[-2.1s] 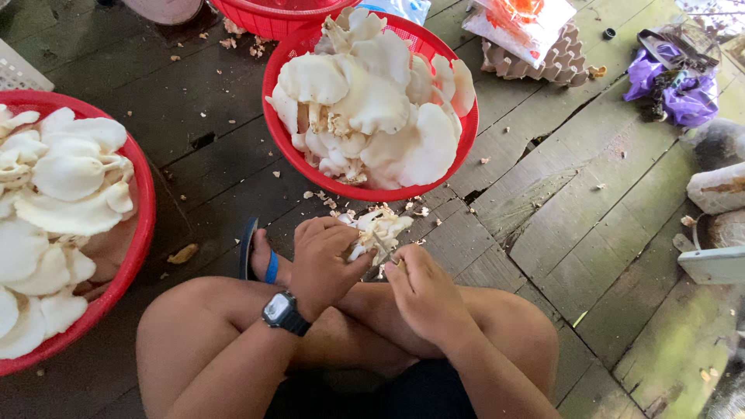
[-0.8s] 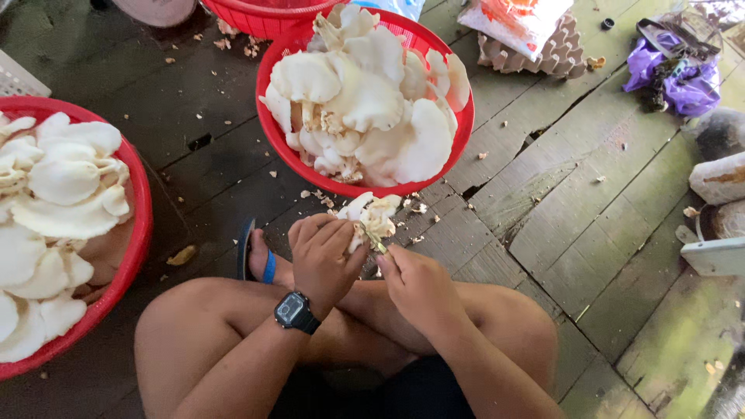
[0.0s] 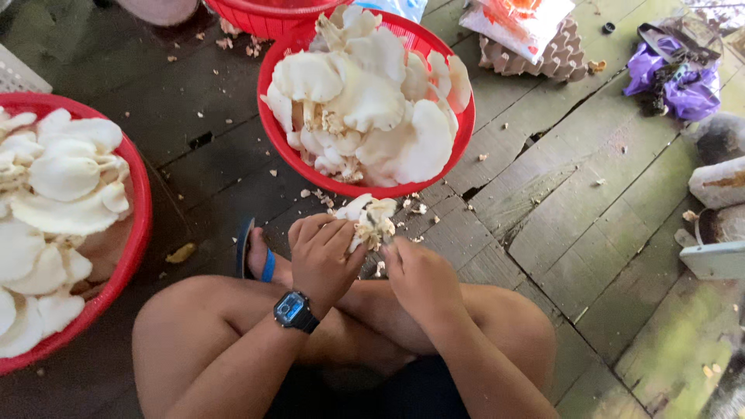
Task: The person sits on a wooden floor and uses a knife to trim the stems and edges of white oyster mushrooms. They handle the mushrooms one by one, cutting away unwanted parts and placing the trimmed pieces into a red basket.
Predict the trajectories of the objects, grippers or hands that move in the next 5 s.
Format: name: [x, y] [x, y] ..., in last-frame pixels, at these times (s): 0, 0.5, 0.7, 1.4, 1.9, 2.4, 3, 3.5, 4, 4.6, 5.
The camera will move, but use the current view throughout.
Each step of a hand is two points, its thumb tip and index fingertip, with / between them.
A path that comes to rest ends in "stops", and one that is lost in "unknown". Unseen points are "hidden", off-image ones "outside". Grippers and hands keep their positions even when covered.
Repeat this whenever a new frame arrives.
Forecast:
small knife: [380, 233] [402, 241] [398, 232] [428, 234] [412, 244] [386, 254] [400, 230] [397, 245] [407, 258] [392, 240] [394, 271]
white oyster mushroom cluster: [367, 220] [374, 226] [373, 228] [376, 235] [382, 245] [373, 273] [371, 258] [353, 246] [360, 256] [362, 264] [365, 296]
left hand: [367, 243]/[358, 229] [374, 252]/[368, 237] [375, 256]/[370, 241] [375, 259]/[371, 244] [372, 269]/[374, 251] [367, 286]/[371, 269] [364, 250]/[357, 242] [371, 275]/[361, 233] [362, 271]/[362, 237] [361, 268]/[362, 240] [365, 288]/[372, 267]
right hand: [392, 254]/[395, 262] [384, 244]/[386, 236] [387, 247]/[385, 240] [411, 242]/[412, 249] [393, 246]/[398, 236] [371, 285]/[375, 266] [369, 246]/[381, 234] [364, 243]/[371, 236] [385, 258]/[392, 243] [402, 268]/[404, 241] [403, 279]/[393, 269]

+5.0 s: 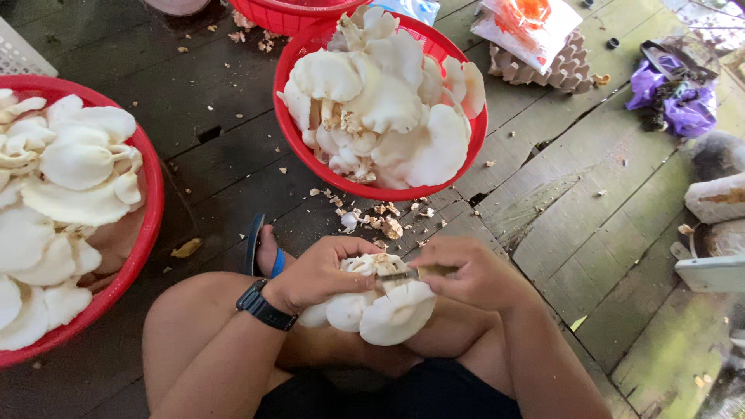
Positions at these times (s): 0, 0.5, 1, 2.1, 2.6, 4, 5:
small knife: [410, 274] [408, 266] [409, 266] [401, 265] [400, 260] [411, 250] [396, 236]
white oyster mushroom cluster: [378, 297] [382, 291] [384, 291] [387, 281] [388, 275] [387, 256] [389, 238]
left hand: [379, 289]/[386, 268] [384, 285]/[389, 261] [390, 286]/[394, 263] [398, 279]/[398, 251] [388, 273]/[391, 249] [384, 259]/[378, 253] [386, 254]/[380, 228]
right hand: [419, 281]/[408, 271] [416, 275]/[408, 262] [416, 277]/[413, 264] [413, 278]/[410, 264] [405, 269]/[400, 259] [410, 261]/[414, 247] [413, 248]/[408, 260]

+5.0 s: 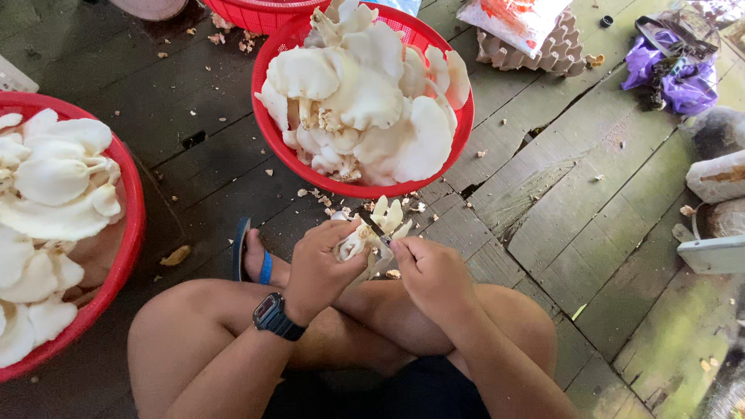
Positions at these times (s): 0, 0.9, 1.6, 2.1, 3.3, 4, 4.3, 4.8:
small knife: [380, 234] [378, 241] [409, 247] [403, 244] [342, 177] outside outside outside
white oyster mushroom cluster: [372, 236] [375, 233] [369, 239] [372, 235] [258, 187] outside outside outside
left hand: [369, 254]/[363, 227] [370, 255]/[364, 232] [371, 259]/[366, 229] [378, 267]/[378, 230] [198, 246]/[195, 227] outside outside outside
right hand: [396, 246]/[393, 258] [396, 247]/[397, 274] [386, 263]/[403, 265] [372, 247]/[380, 236] [310, 208]/[309, 180] outside outside outside

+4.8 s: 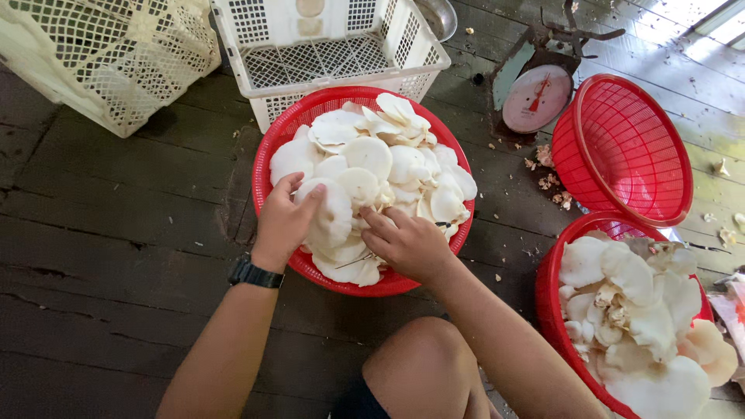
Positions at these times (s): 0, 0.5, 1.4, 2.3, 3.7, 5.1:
small knife: [359, 257] [382, 236] [324, 160] [316, 170] [647, 371] [681, 383]
white oyster mushroom cluster: [343, 198] [343, 202] [299, 205] [295, 206] hidden hidden
large single oyster mushroom: [654, 326] [654, 326] [654, 326] [654, 326] [654, 326] [684, 353]
left hand: [322, 192]/[302, 179] [318, 195]/[315, 191] [269, 205]/[264, 206] [299, 214]/[275, 197] [578, 324]/[576, 320] [602, 360]/[605, 363]
right hand: [375, 240]/[371, 240] [367, 241]/[387, 226] [322, 188]/[331, 196] [317, 190]/[328, 189] [617, 366]/[611, 362] [659, 374]/[664, 382]

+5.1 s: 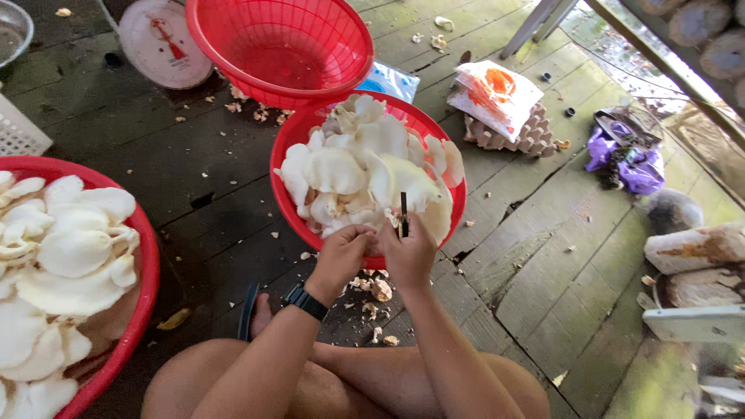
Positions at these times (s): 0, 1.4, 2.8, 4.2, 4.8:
small knife: [404, 216] hidden [380, 280] [372, 300] [369, 297]
large single oyster mushroom: [402, 186] [318, 240] [297, 251] [291, 253] [288, 250]
left hand: [370, 238]/[376, 237] [348, 260]/[343, 258] [349, 275]/[334, 261] [343, 271]/[326, 263] [345, 272]/[324, 264]
right hand: [387, 224]/[396, 226] [335, 342]/[342, 298] [379, 302]/[372, 287] [374, 311]/[371, 323] [372, 311]/[370, 320]

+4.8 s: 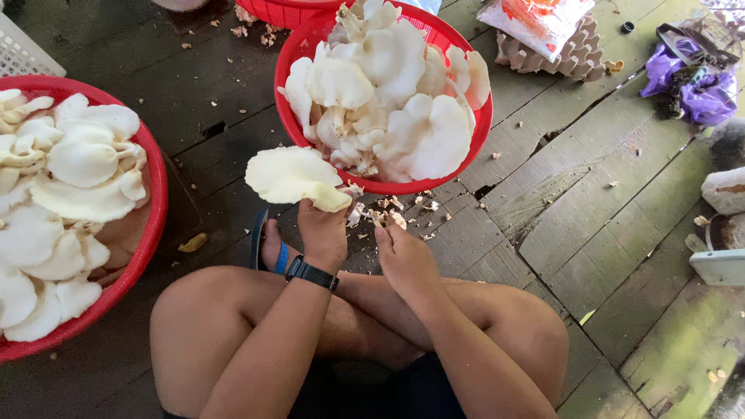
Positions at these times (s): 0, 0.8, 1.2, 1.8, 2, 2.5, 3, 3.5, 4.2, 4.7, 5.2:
small knife: [377, 221] [380, 218] [374, 211] [374, 238] [373, 239] [374, 237] [375, 231] [380, 240] [387, 236] [399, 223] [396, 226]
large single oyster mushroom: [296, 177] [302, 184] [307, 186] [302, 201] [301, 199] [303, 198] [306, 197] [307, 195] [315, 195] [317, 205] [312, 201]
left hand: [354, 199]/[333, 191] [359, 206]/[339, 190] [360, 208]/[341, 191] [355, 221]/[344, 210] [352, 222]/[342, 212] [352, 218]/[340, 209] [352, 219]/[346, 212] [340, 212]/[341, 217] [355, 225]/[354, 215] [368, 229]/[355, 215] [325, 234]/[340, 216]
right hand: [380, 234]/[379, 246] [379, 230]/[380, 243] [380, 226]/[380, 237] [377, 256]/[376, 264] [377, 259]/[376, 267] [377, 254]/[375, 260] [380, 250]/[377, 255] [383, 254]/[378, 256] [368, 243]/[373, 235] [374, 233]/[377, 230] [366, 233]/[369, 223]

